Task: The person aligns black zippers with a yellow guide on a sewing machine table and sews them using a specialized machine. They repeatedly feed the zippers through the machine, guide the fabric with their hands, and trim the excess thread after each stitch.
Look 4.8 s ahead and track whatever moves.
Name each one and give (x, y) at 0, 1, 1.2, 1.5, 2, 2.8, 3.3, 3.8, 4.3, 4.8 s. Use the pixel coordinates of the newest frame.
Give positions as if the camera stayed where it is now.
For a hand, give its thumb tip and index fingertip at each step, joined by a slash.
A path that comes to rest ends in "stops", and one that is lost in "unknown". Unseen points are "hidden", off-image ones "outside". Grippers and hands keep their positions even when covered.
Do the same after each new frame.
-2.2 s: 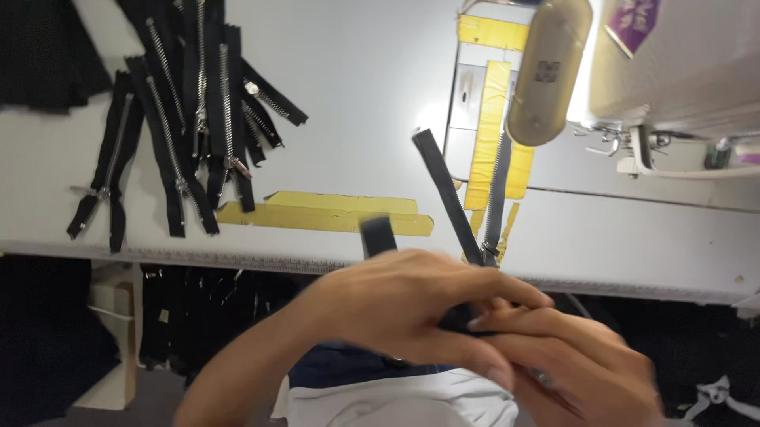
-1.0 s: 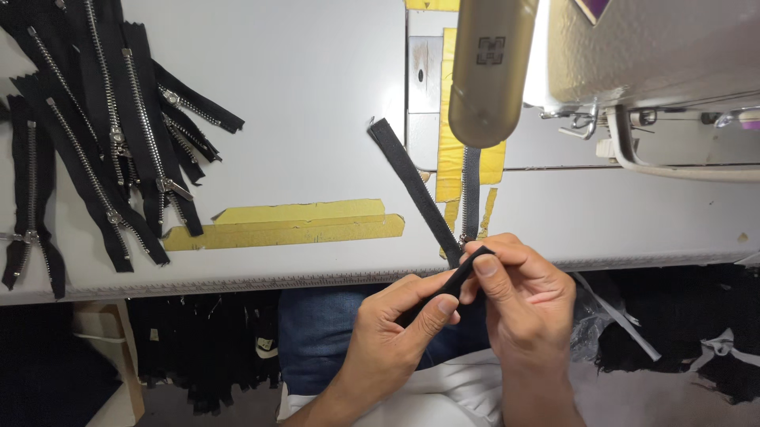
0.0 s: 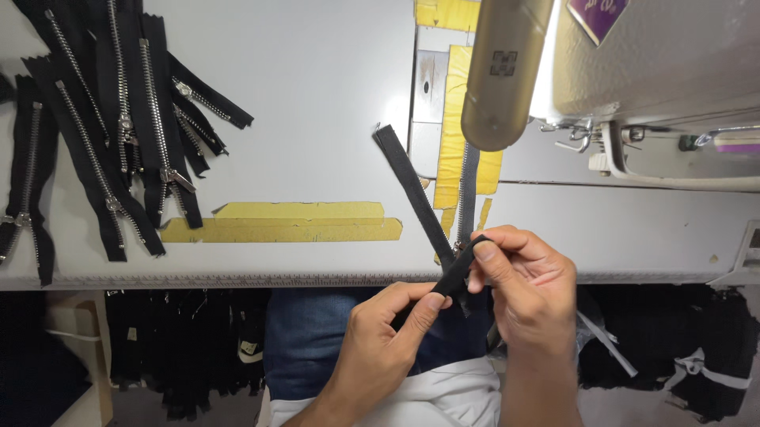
black fabric strip: (437, 292) (474, 261) (472, 268) (460, 255) (462, 236) (469, 224) (479, 221) (468, 211) stops
left hand: (437, 300)/(450, 297) (413, 304)/(422, 314) (410, 302)/(419, 316) (387, 261)/(389, 268) (393, 237)/(393, 241) (463, 305)/(460, 314) (471, 295)/(453, 295) (447, 131)/(455, 123) (459, 122)/(458, 117) (454, 129)/(462, 111)
right hand: (482, 248)/(481, 236) (557, 190)/(553, 187) (564, 206)/(562, 200) (565, 242)/(565, 241) (569, 231)/(572, 232) (500, 143)/(507, 144) (475, 125)/(520, 82) (488, 151)/(504, 178) (504, 157)/(498, 174) (502, 157)/(500, 177)

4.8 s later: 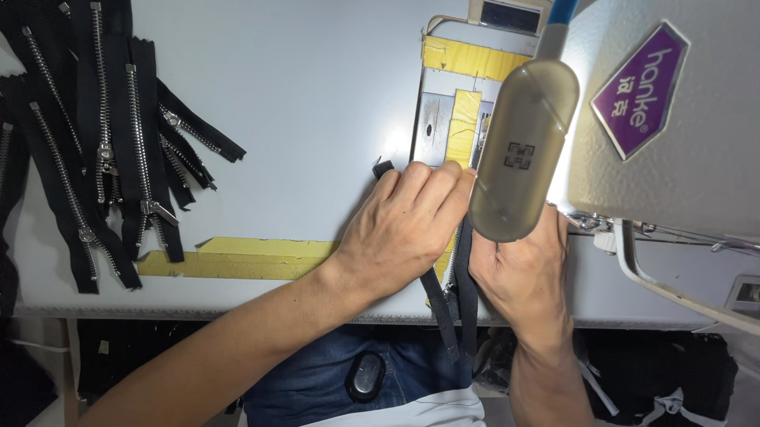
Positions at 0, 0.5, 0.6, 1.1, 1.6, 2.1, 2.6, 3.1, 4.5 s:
black fabric strip: (463, 264) (461, 261) (461, 263) (462, 266) (465, 268) (461, 267) (461, 264) (461, 259) (487, 298)
left hand: (458, 188)/(467, 169) (457, 183)/(469, 159) (458, 183)/(470, 158) (448, 191)/(456, 192) (454, 192)/(461, 189) (449, 186)/(462, 179) (463, 175)/(472, 156) (457, 179)/(455, 173) (461, 348)/(486, 316)
right hand: (503, 211)/(500, 233) (497, 220)/(487, 203) (499, 224)/(488, 213) (494, 219)/(490, 199) (494, 214)/(494, 200) (495, 210)/(490, 183) (496, 213)/(493, 190) (490, 209)/(488, 195) (459, 383)/(471, 376)

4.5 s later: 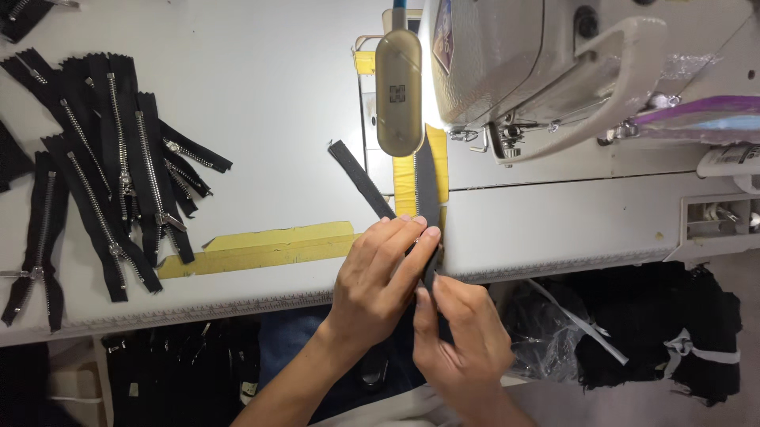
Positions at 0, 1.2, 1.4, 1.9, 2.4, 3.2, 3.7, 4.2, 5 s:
black fabric strip: (429, 219) (426, 196) (420, 202) (400, 212) (442, 205) (408, 192) (443, 203) (436, 195) (433, 201)
black metal-toothed zipper: (406, 218) (415, 201) (410, 207) (410, 207) (410, 207) (414, 193) (418, 200) (407, 200) (417, 207)
left hand: (415, 260)/(431, 233) (403, 231)/(410, 214) (418, 198)/(424, 228) (403, 192)/(417, 206) (417, 194)/(429, 216) (406, 154)/(421, 147) (417, 154)/(426, 160) (416, 156)/(429, 152) (411, 143)/(426, 140)
right hand: (424, 295)/(431, 286) (443, 224)/(437, 210) (428, 240)/(413, 223) (471, 237)/(467, 231) (444, 164)/(430, 152) (436, 209)/(414, 187) (474, 215)/(452, 202) (461, 216)/(439, 196) (450, 133)/(449, 147)

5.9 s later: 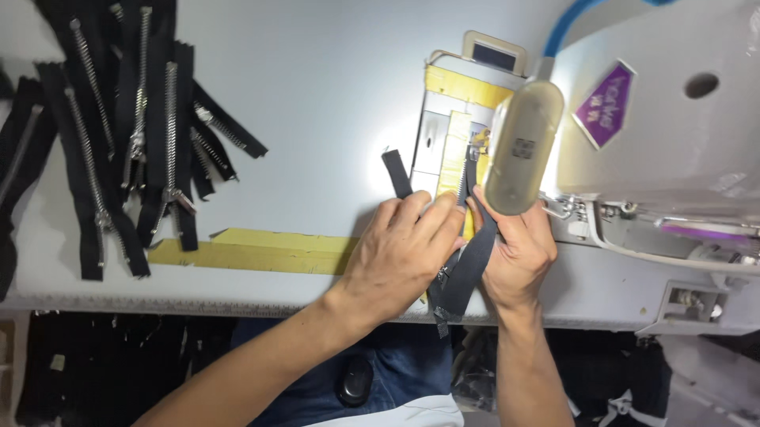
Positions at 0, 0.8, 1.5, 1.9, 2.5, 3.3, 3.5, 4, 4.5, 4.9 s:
black fabric strip: (481, 242) (469, 239) (470, 239) (470, 231) (474, 231) (472, 232) (476, 234) (476, 240) stops
left hand: (459, 231)/(463, 210) (447, 192)/(466, 178) (453, 195)/(464, 181) (457, 180)/(467, 165) (464, 173)/(465, 167) (461, 185)/(447, 163) (465, 191)/(458, 168) (473, 191)/(464, 173) (471, 198)/(438, 184) (475, 190)/(456, 179)
right hand: (474, 200)/(478, 196) (472, 211)/(465, 192) (492, 225)/(474, 213) (499, 219)/(493, 228) (485, 204)/(477, 178) (484, 209)/(473, 180) (497, 211)/(479, 189) (497, 222)/(480, 216) (503, 231)/(488, 214) (501, 223)/(490, 223)

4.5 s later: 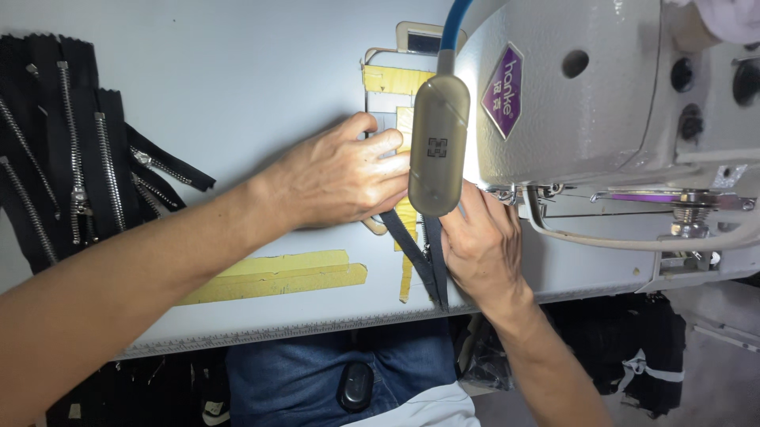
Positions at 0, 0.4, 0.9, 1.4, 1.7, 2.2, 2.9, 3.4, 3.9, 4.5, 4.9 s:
black fabric strip: (433, 228) (433, 228) (432, 224) (419, 230) (447, 210) (449, 232) (445, 234) (434, 216) (443, 199) (429, 203) (423, 202)
black metal-toothed zipper: (418, 223) (415, 222) (413, 214) (392, 203) (404, 206) (422, 217) (422, 217) (422, 217) (422, 217) (404, 201) (397, 204)
left hand: (416, 188)/(382, 180) (416, 180)/(397, 171) (410, 162)/(403, 156) (417, 289)/(409, 251) (416, 292)/(413, 270) (415, 293)/(418, 275) (443, 284)/(447, 261) (415, 277)/(423, 265) (430, 291)/(442, 281) (404, 283)/(407, 274) (402, 284)/(402, 282)
right hand: (460, 215)/(441, 200) (456, 208)/(446, 209) (460, 204)/(459, 213) (451, 250)/(427, 217) (469, 250)/(452, 263) (446, 287)/(452, 280) (435, 299)/(465, 304) (464, 264)/(478, 251) (455, 265)/(434, 241) (452, 251)/(443, 242) (439, 252)/(440, 242)

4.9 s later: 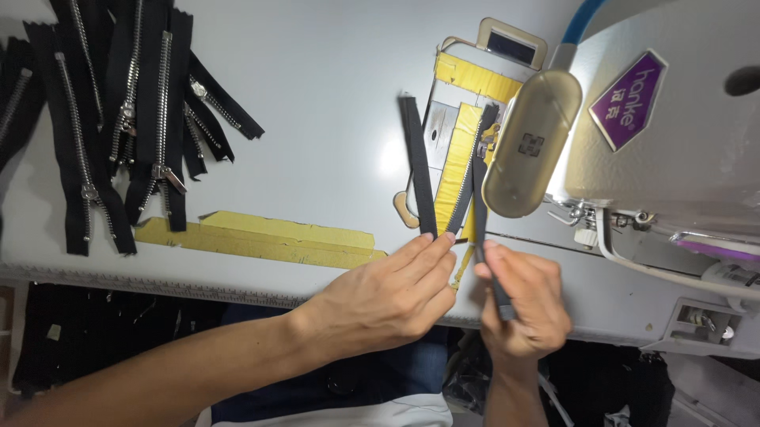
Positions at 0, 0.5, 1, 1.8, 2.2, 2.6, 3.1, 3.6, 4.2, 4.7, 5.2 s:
black fabric strip: (480, 209) (479, 202) (493, 222) (473, 199) (471, 247) (475, 242) (471, 291) (466, 292) (478, 184) (477, 190) (479, 163)
black metal-toothed zipper: (455, 204) (461, 200) (458, 205) (459, 204) (453, 201) (453, 205) (449, 210) (452, 201) (462, 182) (463, 184) (465, 152)
left hand: (444, 286)/(441, 284) (465, 291)/(458, 271) (462, 251)/(462, 267) (454, 252)/(464, 245) (459, 229)/(466, 222) (470, 220)/(477, 218) (450, 218)/(452, 226) (438, 217)/(458, 221) (457, 189)/(474, 178) (460, 211)/(467, 188) (457, 185)/(469, 161)
right hand: (484, 263)/(488, 253) (490, 259)/(487, 249) (503, 260)/(503, 253) (462, 260)/(462, 244) (470, 260)/(461, 246) (477, 270)/(460, 250) (477, 264)/(463, 248) (471, 257)/(463, 246) (463, 241)/(463, 217) (483, 234)/(458, 219) (472, 216)/(461, 192)

